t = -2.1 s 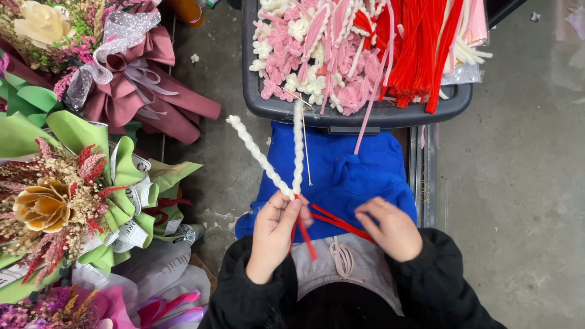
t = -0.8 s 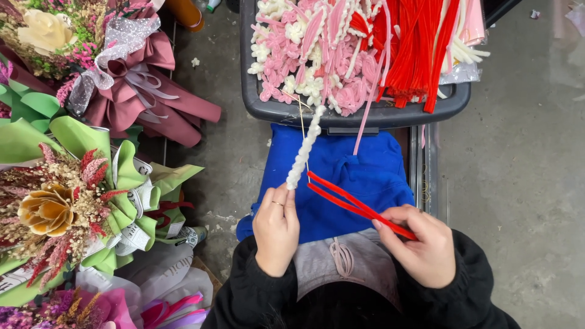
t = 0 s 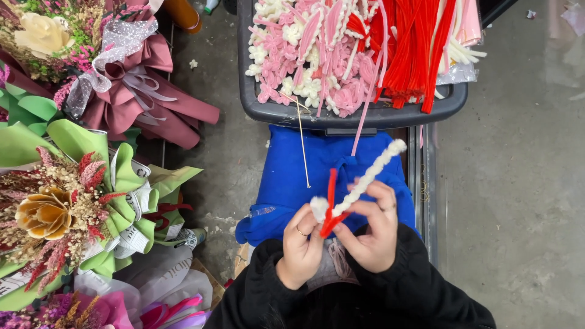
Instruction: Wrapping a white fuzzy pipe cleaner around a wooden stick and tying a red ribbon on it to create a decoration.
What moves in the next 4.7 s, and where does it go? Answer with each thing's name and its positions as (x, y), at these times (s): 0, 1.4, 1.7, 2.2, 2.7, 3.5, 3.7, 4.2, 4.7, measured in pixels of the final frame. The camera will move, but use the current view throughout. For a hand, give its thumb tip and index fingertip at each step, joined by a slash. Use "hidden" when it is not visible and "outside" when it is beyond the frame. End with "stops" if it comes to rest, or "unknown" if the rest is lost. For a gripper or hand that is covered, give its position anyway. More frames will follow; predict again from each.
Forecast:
twisted white fuzzy pipe cleaner: (340, 208) (299, 216) (303, 216) (292, 220) (304, 210) (370, 207) (362, 205) (352, 238) (376, 245)
folded red pipe cleaner: (331, 216) (332, 221) (331, 235) (322, 254) (309, 258) (330, 232) (324, 246) (307, 282) (291, 262)
left hand: (325, 223)/(335, 213) (274, 185)/(304, 203) (328, 211)/(347, 211) (306, 213)/(340, 251) (323, 213)/(333, 233) (343, 231)/(350, 235) (343, 231)/(357, 231) (343, 246)/(346, 266) (346, 247)/(347, 250)
right hand: (333, 221)/(342, 208) (332, 229)/(330, 205) (331, 223)/(319, 214) (310, 250)/(317, 260) (366, 214)/(354, 207) (347, 224)/(340, 213) (353, 210)/(348, 216) (366, 248)/(357, 242) (365, 240)/(352, 242)

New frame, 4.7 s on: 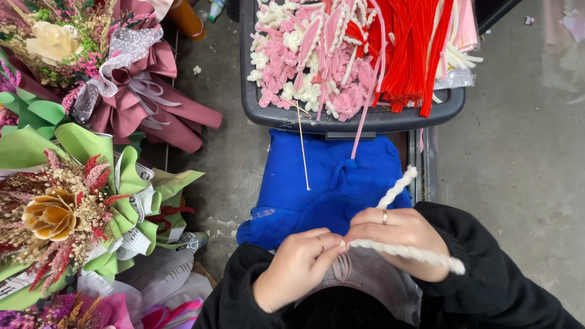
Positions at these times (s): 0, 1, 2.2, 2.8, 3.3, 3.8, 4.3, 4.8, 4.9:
twisted white fuzzy pipe cleaner: (373, 245) (367, 214) (306, 169) (315, 191) (313, 200) (311, 201) (309, 202) (309, 197) (309, 198)
folded red pipe cleaner: (290, 262) (260, 226) (332, 198) (336, 214) (341, 219) (339, 217) (328, 216) (325, 212) (325, 211)
left hand: (344, 248)/(346, 251) (345, 229)/(343, 231) (316, 176)/(315, 169) (328, 198)/(323, 186) (327, 204)/(323, 196) (317, 208)/(317, 200) (317, 205)/(319, 202) (315, 203)/(312, 206) (315, 203)/(314, 199)
right hand: (362, 240)/(350, 242) (350, 220)/(350, 220) (356, 214)/(353, 200) (336, 198)/(328, 192) (331, 206)/(328, 198) (332, 214)/(326, 203) (332, 205)/(334, 202) (332, 207)/(328, 203) (333, 207)/(329, 203)

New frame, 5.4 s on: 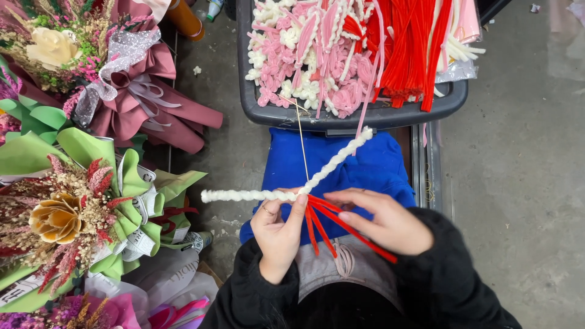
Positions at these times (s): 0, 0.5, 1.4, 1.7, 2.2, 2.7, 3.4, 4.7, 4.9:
twisted white fuzzy pipe cleaner: (300, 194) (298, 193) (302, 198) (292, 193) (293, 199) (280, 198) (273, 209) (302, 173) (332, 170)
folded red pipe cleaner: (346, 224) (330, 230) (334, 225) (328, 222) (319, 215) (315, 207) (316, 213) (324, 193) (337, 196)
left hand: (303, 197)/(302, 195) (301, 192)/(301, 195) (317, 202)/(310, 207) (303, 195)/(297, 203) (308, 195)/(298, 211) (291, 198)/(291, 205) (284, 210)/(279, 214) (340, 209)/(341, 199) (342, 215)/(344, 206)
right hand: (340, 217)/(326, 197) (315, 206)/(302, 209) (316, 223)/(311, 229) (328, 216)/(311, 205) (321, 218)/(308, 211) (334, 209)/(321, 212) (345, 217)/(337, 211) (339, 209)/(326, 201) (342, 219)/(328, 210)

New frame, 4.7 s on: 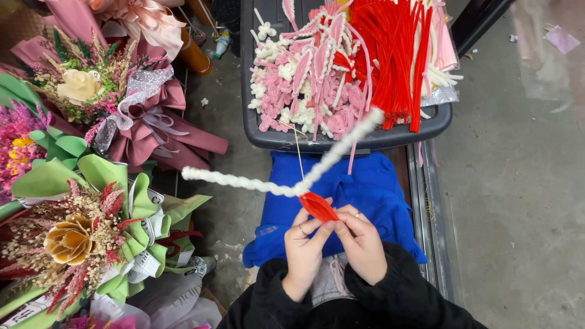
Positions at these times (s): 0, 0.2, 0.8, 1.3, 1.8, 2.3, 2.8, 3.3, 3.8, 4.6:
twisted white fuzzy pipe cleaner: (298, 189) (326, 186) (329, 172) (327, 180) (324, 178) (321, 180) (364, 196) (345, 191) (353, 195) (386, 226)
folded red pipe cleaner: (319, 207) (331, 209) (328, 205) (324, 205) (325, 205) (324, 208) (348, 218) (350, 209) (366, 210) (391, 231)
left hand: (334, 222)/(335, 212) (337, 227)/(338, 218) (329, 224)/(336, 223) (326, 218)/(333, 214) (332, 220)/(336, 219) (333, 227)/(339, 220) (343, 231)/(350, 222) (309, 218)/(312, 208) (290, 164)/(307, 153) (354, 253)/(355, 246)
right hand: (334, 221)/(321, 215) (336, 230)/(323, 223) (417, 163)/(405, 141) (360, 216)/(360, 211) (336, 219)/(339, 219) (335, 226)/(335, 222) (338, 231)/(331, 219) (360, 222)/(353, 217) (387, 210)/(380, 208) (377, 232)/(371, 228)

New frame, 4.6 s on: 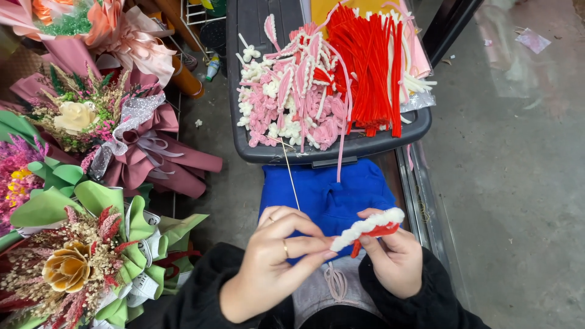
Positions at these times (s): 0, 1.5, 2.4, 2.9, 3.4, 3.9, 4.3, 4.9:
twisted white fuzzy pipe cleaner: (367, 227) (331, 208) (342, 226) (342, 233) (350, 241) (345, 242) (336, 252) (331, 256)
folded red pipe cleaner: (377, 232) (336, 217) (342, 231) (343, 238) (351, 246) (347, 247) (334, 254) (327, 256)
left hand: (334, 252)/(335, 246) (344, 233)/(338, 208) (315, 225)/(315, 223) (319, 233)/(321, 233) (323, 252)/(324, 249) (320, 256)/(322, 253) (353, 245)/(357, 235) (359, 244)/(357, 240)
right hand: (363, 234)/(358, 230) (351, 231)/(349, 248) (371, 236)/(358, 218) (370, 241)/(356, 231) (381, 238)/(379, 232) (374, 237)/(370, 233) (355, 238)/(356, 237) (367, 248)/(357, 221)

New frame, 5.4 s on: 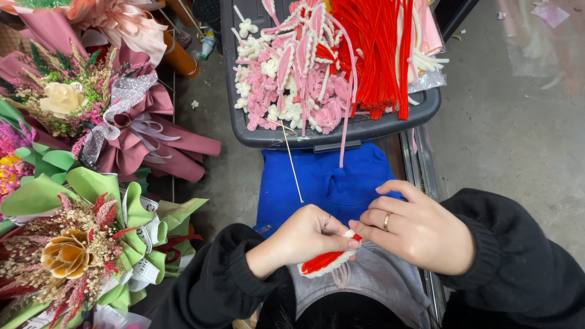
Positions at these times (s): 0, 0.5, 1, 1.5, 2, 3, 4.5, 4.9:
twisted white fuzzy pipe cleaner: (331, 260) (318, 269) (327, 241) (321, 253) (325, 250) (331, 244) (336, 254) (352, 288)
folded red pipe cleaner: (324, 260) (312, 269) (330, 246) (321, 259) (327, 245) (337, 221) (347, 235) (378, 278)
left hand: (358, 244)/(357, 249) (351, 257)/(344, 258) (300, 252)/(299, 250) (303, 245)/(311, 222) (355, 253)/(354, 251) (343, 218)/(346, 216) (341, 236)/(345, 240) (358, 287)/(357, 287)
right hand: (367, 227)/(356, 225) (369, 242)/(355, 237) (379, 232)/(365, 228) (364, 242)/(353, 238) (354, 244)/(358, 243) (359, 227)/(365, 228) (357, 243)/(348, 242) (357, 273)/(358, 273)

